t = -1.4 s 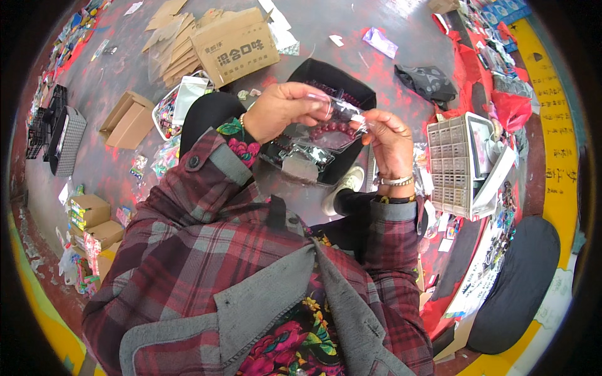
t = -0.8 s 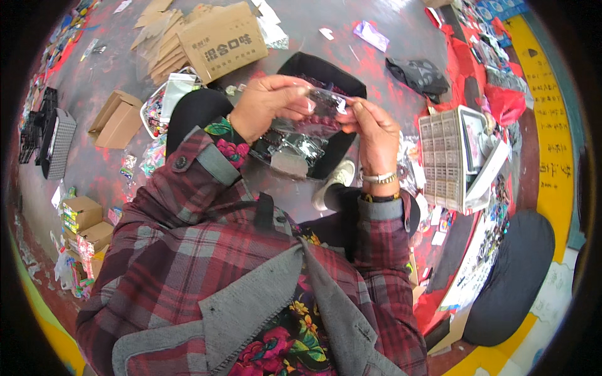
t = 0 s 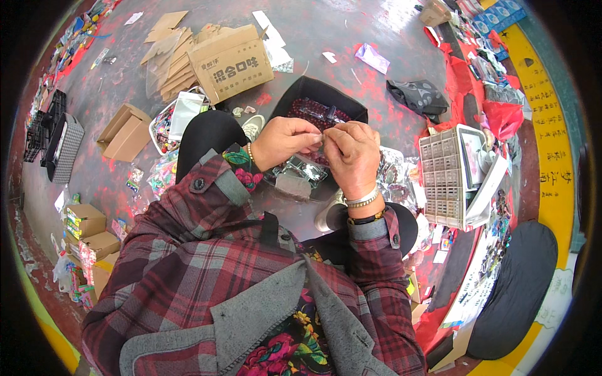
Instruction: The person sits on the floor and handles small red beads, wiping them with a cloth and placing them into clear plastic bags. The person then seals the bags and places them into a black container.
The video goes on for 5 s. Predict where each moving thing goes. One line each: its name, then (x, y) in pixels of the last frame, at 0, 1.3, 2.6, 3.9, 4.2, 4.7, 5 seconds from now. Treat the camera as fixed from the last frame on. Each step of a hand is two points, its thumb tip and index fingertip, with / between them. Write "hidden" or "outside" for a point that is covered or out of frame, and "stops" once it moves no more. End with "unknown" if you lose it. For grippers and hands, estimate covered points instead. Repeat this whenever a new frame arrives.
left hand: (317, 137)/(321, 136) (298, 109)/(310, 114) (295, 112)/(308, 110) (312, 143)/(313, 139) (313, 144)/(312, 142) (302, 131)/(304, 133) (304, 119)/(307, 126)
right hand: (330, 139)/(331, 133) (351, 135)/(351, 133) (364, 136)/(357, 132) (326, 148)/(331, 145) (321, 151)/(327, 148) (342, 152)/(349, 149) (355, 153)/(360, 154)

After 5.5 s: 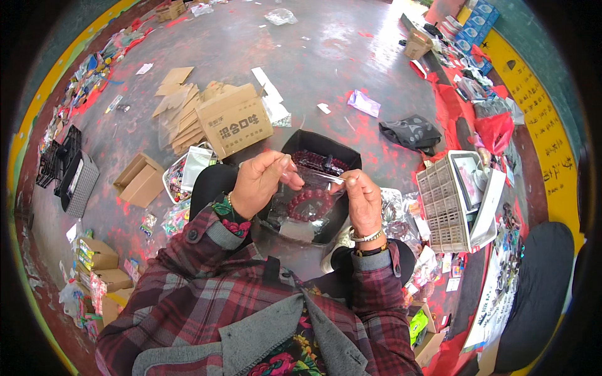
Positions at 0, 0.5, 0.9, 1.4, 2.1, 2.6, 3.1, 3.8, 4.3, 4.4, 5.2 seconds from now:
clear plastic bag with red bead bracelet: (309, 197) (304, 195) (307, 200) (308, 188) (299, 207) (307, 203) (307, 196) (298, 206) (299, 190) (300, 193) (302, 180)
left hand: (284, 158)/(293, 168) (285, 160)/(296, 171) (289, 163)/(296, 170) (288, 164)/(294, 161) (301, 197)/(299, 197) (285, 186)/(283, 184) (285, 162)/(290, 169) (296, 191)/(298, 190) (285, 175)/(287, 176) (286, 175)/(290, 178) (259, 145)/(272, 144)
right hand: (343, 183)/(337, 181) (330, 194)/(327, 183) (333, 187)/(329, 188) (339, 181)/(334, 179) (308, 196)/(309, 191) (325, 188)/(326, 186) (342, 178)/(333, 177) (306, 197)/(306, 194) (320, 192)/(322, 191) (323, 191)/(326, 188) (324, 190)/(318, 184)

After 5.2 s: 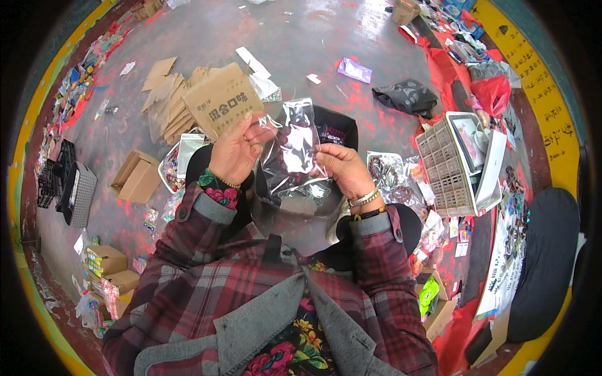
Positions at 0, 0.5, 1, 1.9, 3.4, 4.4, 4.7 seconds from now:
clear plastic bag with red bead bracelet: (294, 149) (308, 155) (308, 153) (330, 157) (302, 162) (298, 150) (297, 148)
left hand: (245, 118)/(259, 115) (270, 138)/(278, 139) (274, 137)/(288, 136) (266, 139)/(276, 139) (293, 160)/(306, 157) (289, 152)/(299, 145) (286, 155)/(295, 146)
right hand: (319, 157)/(311, 152) (336, 147)/(329, 146) (349, 139)/(337, 141) (338, 153)/(345, 153) (345, 132)/(337, 129) (318, 153)/(315, 155) (316, 153)/(311, 156)

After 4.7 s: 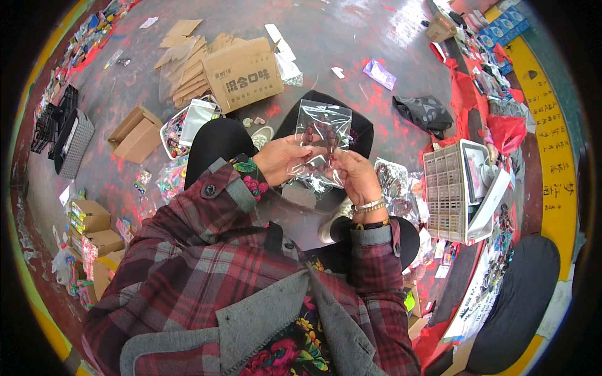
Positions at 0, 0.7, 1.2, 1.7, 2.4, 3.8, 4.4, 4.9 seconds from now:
clear plastic bag with red bead bracelet: (320, 142) (316, 144) (306, 124) (308, 124) (331, 133) (399, 227) (402, 230) hidden
left hand: (308, 147)/(318, 139) (306, 134)/(315, 130) (290, 115)/(300, 112) (295, 121)/(300, 115) (303, 126)/(313, 117) (300, 135)/(310, 138) (302, 136)/(312, 140) (256, 89)/(258, 106)
right hand: (337, 151)/(331, 153) (329, 164)/(327, 161) (335, 148)/(324, 150) (329, 152)/(325, 153) (347, 145)/(345, 141) (390, 241)/(393, 248) (401, 251)/(390, 252) (402, 187)/(396, 185)

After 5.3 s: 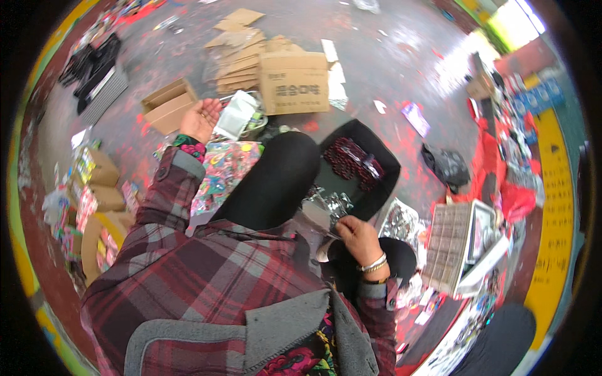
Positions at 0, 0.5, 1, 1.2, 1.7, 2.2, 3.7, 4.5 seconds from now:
left hand: (200, 102)/(208, 104) (210, 141)/(212, 143) (235, 140)/(227, 139) (231, 141)/(227, 140) (227, 134)/(229, 136) (220, 134)/(219, 137) (230, 130)/(226, 136) (222, 132)/(220, 139)
right hand: (339, 225)/(341, 224) (306, 238)/(311, 237) (311, 237)/(315, 237) (311, 235)/(314, 235) stops

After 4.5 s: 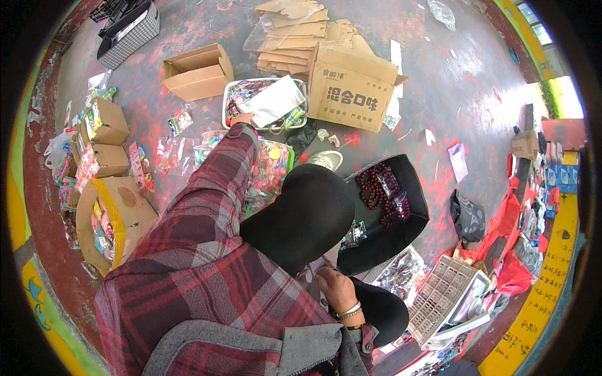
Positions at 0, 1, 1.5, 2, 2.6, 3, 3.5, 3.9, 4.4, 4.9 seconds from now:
empty clear plastic bag: (272, 102) (289, 95) (345, 72) (411, 281) (416, 269) (422, 251) (426, 230) (425, 212) (318, 103) (226, 171)
left hand: (253, 113)/(249, 120) (295, 60)/(292, 62) (326, 55)/(335, 57) (410, 276)/(406, 269) (418, 249)/(416, 247) (426, 227)/(426, 230) (426, 199)/(429, 195) (417, 170)/(418, 169) (250, 75)/(262, 72) (196, 157)/(200, 154)
right hand: (318, 277)/(320, 274) (318, 279)/(321, 277) (328, 269)/(330, 266) (426, 295)/(448, 272) (438, 271)/(435, 264) (445, 269)/(442, 261) (444, 266)/(435, 264) (431, 259)/(423, 257) (405, 244)/(398, 242) (393, 239)/(386, 239)

